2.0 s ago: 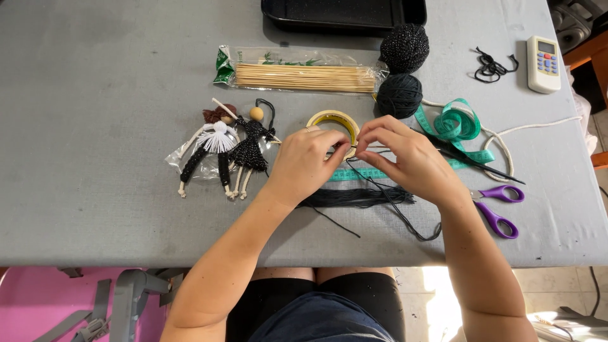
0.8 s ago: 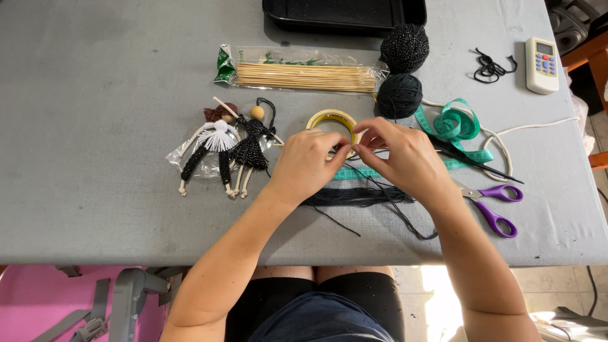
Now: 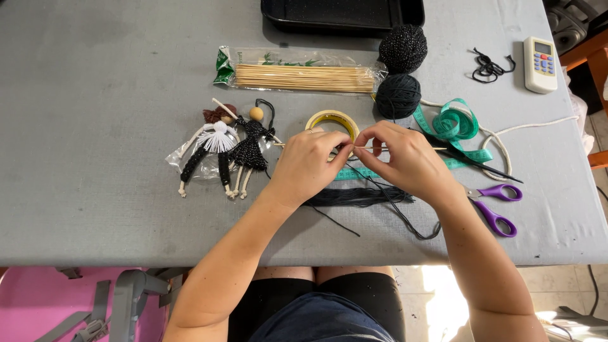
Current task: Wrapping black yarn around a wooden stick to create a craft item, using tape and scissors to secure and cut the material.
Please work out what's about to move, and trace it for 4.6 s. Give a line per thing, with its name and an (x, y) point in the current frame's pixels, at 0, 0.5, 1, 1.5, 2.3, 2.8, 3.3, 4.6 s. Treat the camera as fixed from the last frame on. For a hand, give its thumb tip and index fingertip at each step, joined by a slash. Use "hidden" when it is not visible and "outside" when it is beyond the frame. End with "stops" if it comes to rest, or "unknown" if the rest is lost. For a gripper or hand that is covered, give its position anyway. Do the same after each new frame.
wooden skewer stick: (361, 147) (365, 148) (365, 146) (365, 148) (373, 141) (386, 130) (367, 158) (370, 157)
black yarn strand: (366, 178) (367, 178) (371, 179) (369, 179) (372, 178) (372, 179) (374, 180) (381, 178)
right hand: (357, 151)/(361, 147) (363, 144)/(360, 144) (372, 148)/(376, 145) (364, 154)/(361, 145) (375, 146)/(372, 145) (437, 127)/(430, 139) (367, 133)/(342, 161) (368, 158)/(367, 155)

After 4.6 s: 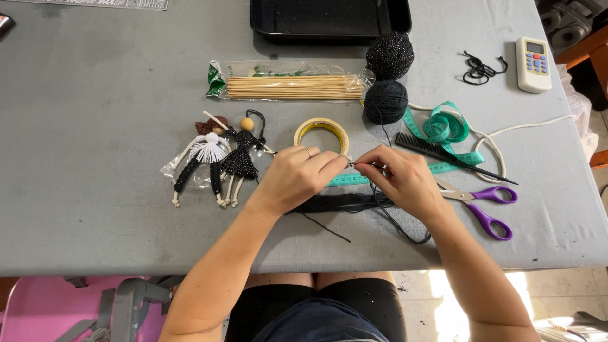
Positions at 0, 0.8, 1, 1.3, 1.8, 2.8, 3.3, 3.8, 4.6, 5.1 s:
wooden skewer stick: (359, 164) (360, 165) (361, 164) (360, 165) (357, 164) (356, 168) (355, 163) (355, 163) (349, 161) (347, 160)
black yarn strand: (371, 185) (378, 187) (381, 187) (381, 187) (379, 184) (376, 180) (371, 171) (370, 166) (365, 162) (363, 161)
left hand: (341, 156)/(340, 158) (349, 157)/(343, 157) (344, 157)/(334, 162) (340, 158)/(342, 154) (340, 156)/(337, 160) (349, 163)/(333, 166) (346, 158)/(332, 163) (343, 158)/(340, 158) (349, 165)/(343, 151) (351, 167)/(339, 157)
right hand: (358, 165)/(357, 162) (360, 163)/(361, 163) (363, 162)/(363, 162) (360, 162)/(361, 163) (364, 160)/(364, 161) (368, 165)/(369, 167) (364, 163)/(370, 167) (374, 159)/(373, 165) stops

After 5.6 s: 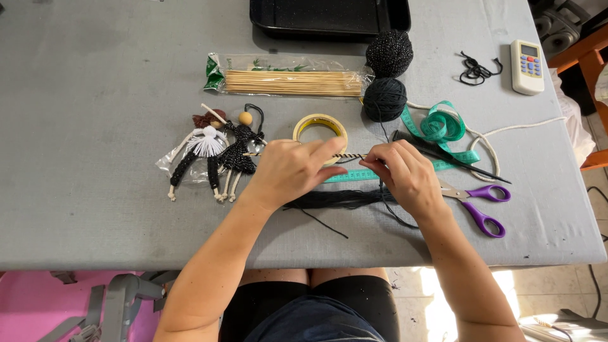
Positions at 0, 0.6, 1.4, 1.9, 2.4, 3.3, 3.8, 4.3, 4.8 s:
wooden skewer stick: (341, 155) (338, 154) (337, 155) (333, 152) (326, 154) (305, 149) (288, 144) (315, 157) (309, 162)
black yarn strand: (356, 156) (353, 155) (351, 155) (347, 151) (342, 154) (322, 145) (304, 143) (320, 158) (316, 162)
left hand: (347, 164)/(337, 150) (338, 151)/(327, 153) (337, 155)/(318, 162) (339, 149)/(320, 157) (339, 148)/(329, 155) (326, 138)/(343, 133) (298, 132)/(330, 123) (331, 152)/(353, 146) (323, 161)/(338, 163)
right hand: (367, 156)/(369, 158) (368, 154)/(370, 157) (370, 153)/(372, 156) (370, 152)/(373, 154) (368, 153)/(371, 156) (360, 154)/(374, 158) (375, 154)/(383, 161) (361, 160)/(354, 167) (360, 164)/(363, 159)

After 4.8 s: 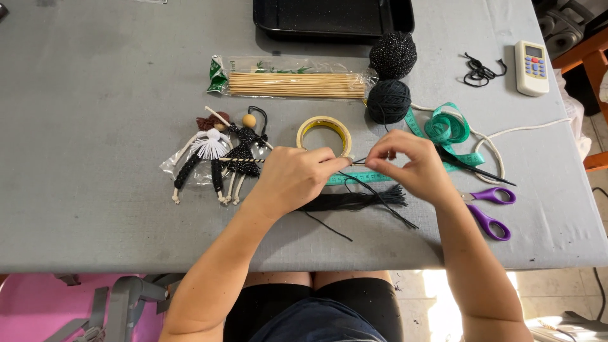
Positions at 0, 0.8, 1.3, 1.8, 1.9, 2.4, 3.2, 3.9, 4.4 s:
wooden skewer stick: (313, 162) (317, 164) (325, 166) (314, 154) (316, 150) (313, 165) (321, 166) (321, 165) (312, 164)
black yarn strand: (321, 162) (323, 164) (325, 166) (316, 154) (316, 150) (312, 165) (321, 166) (321, 165) (312, 164)
left hand: (328, 161)/(343, 163) (334, 166)/(345, 165) (351, 167)/(362, 166) (333, 152)/(346, 149) (337, 149)/(349, 147) (341, 168)/(353, 168) (345, 168)/(356, 166) (340, 164)/(352, 163) (359, 156)/(352, 159)
right hand: (365, 164)/(368, 159) (375, 159)/(379, 158) (381, 151)/(383, 152) (369, 161)/(370, 162) (370, 155)/(370, 156) (376, 159)/(379, 160) (381, 157)/(383, 159) (380, 155)/(377, 157) (378, 154)/(376, 158)

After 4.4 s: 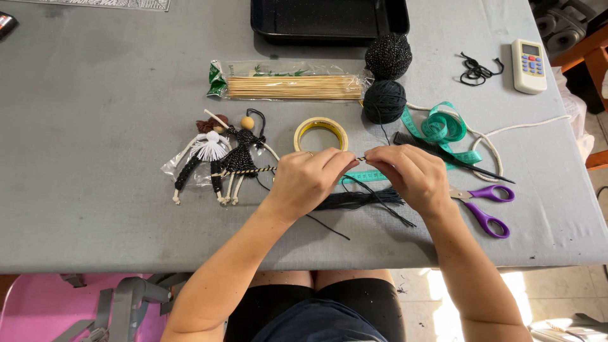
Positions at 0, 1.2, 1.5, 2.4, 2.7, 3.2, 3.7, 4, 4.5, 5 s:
wooden skewer stick: (306, 165) (315, 172) (311, 172) (275, 165) (272, 160) (284, 163) (284, 163) (285, 163) (283, 164) (288, 166)
black yarn strand: (306, 165) (315, 172) (311, 172) (275, 165) (272, 160) (284, 163) stops
purple-handled scissors: (472, 199) (472, 199) (472, 199) (474, 201) (480, 211) (447, 178) (376, 165) (374, 163) (374, 164) (397, 156)
roll of masking tape: (320, 141) (320, 141) (320, 141) (320, 141) (319, 139) (331, 142) (328, 140) (329, 140) (329, 142) (335, 143)
left hand: (352, 157)/(345, 159) (353, 167)/(364, 167) (355, 162)/(363, 158) (327, 169)/(328, 175) (324, 163)/(328, 160) (330, 160)/(337, 160) (324, 158)/(331, 154) (327, 160)/(334, 155) (329, 160)/(336, 156) (339, 163)/(344, 160)
right hand: (371, 155)/(369, 158) (370, 159)/(367, 165) (369, 155)/(368, 160) (492, 225)/(478, 196) (514, 242)/(494, 200) (422, 209)/(452, 204) (362, 192)/(393, 176) (359, 188)/(390, 173) (361, 186)/(391, 176) (381, 177)/(415, 169)

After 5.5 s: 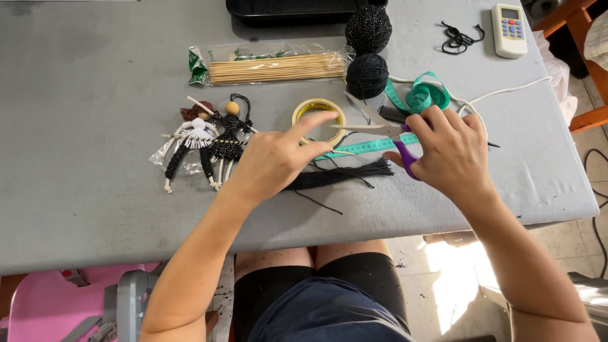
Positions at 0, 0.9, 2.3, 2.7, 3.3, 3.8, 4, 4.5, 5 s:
wooden skewer stick: (275, 143) (250, 140) (321, 182) (320, 181) (293, 184) (295, 181) (321, 174) (297, 173) (280, 179)
black yarn strand: (272, 143) (248, 140) (309, 183) (309, 182) (285, 183) (287, 179) (309, 175) (288, 174) (274, 180)
purple-handled scissors: (393, 132) (391, 144) (386, 137) (355, 143) (349, 163) (349, 163) (361, 149) (395, 149) (395, 149)
left hand: (311, 144)/(325, 148) (321, 138)/(319, 151) (356, 182)/(367, 174) (365, 176)/(373, 172) (348, 197)/(353, 201) (347, 191)/(351, 190) (363, 178)/(368, 176) (346, 167)/(355, 162) (344, 172)/(360, 166)
right hand: (391, 149)/(414, 128) (383, 164)/(407, 136) (364, 172)/(389, 140) (368, 189)/(359, 134) (351, 127)/(354, 123) (397, 118)/(395, 103) (390, 144)/(381, 131) (424, 138)/(427, 120) (368, 160)/(372, 155)

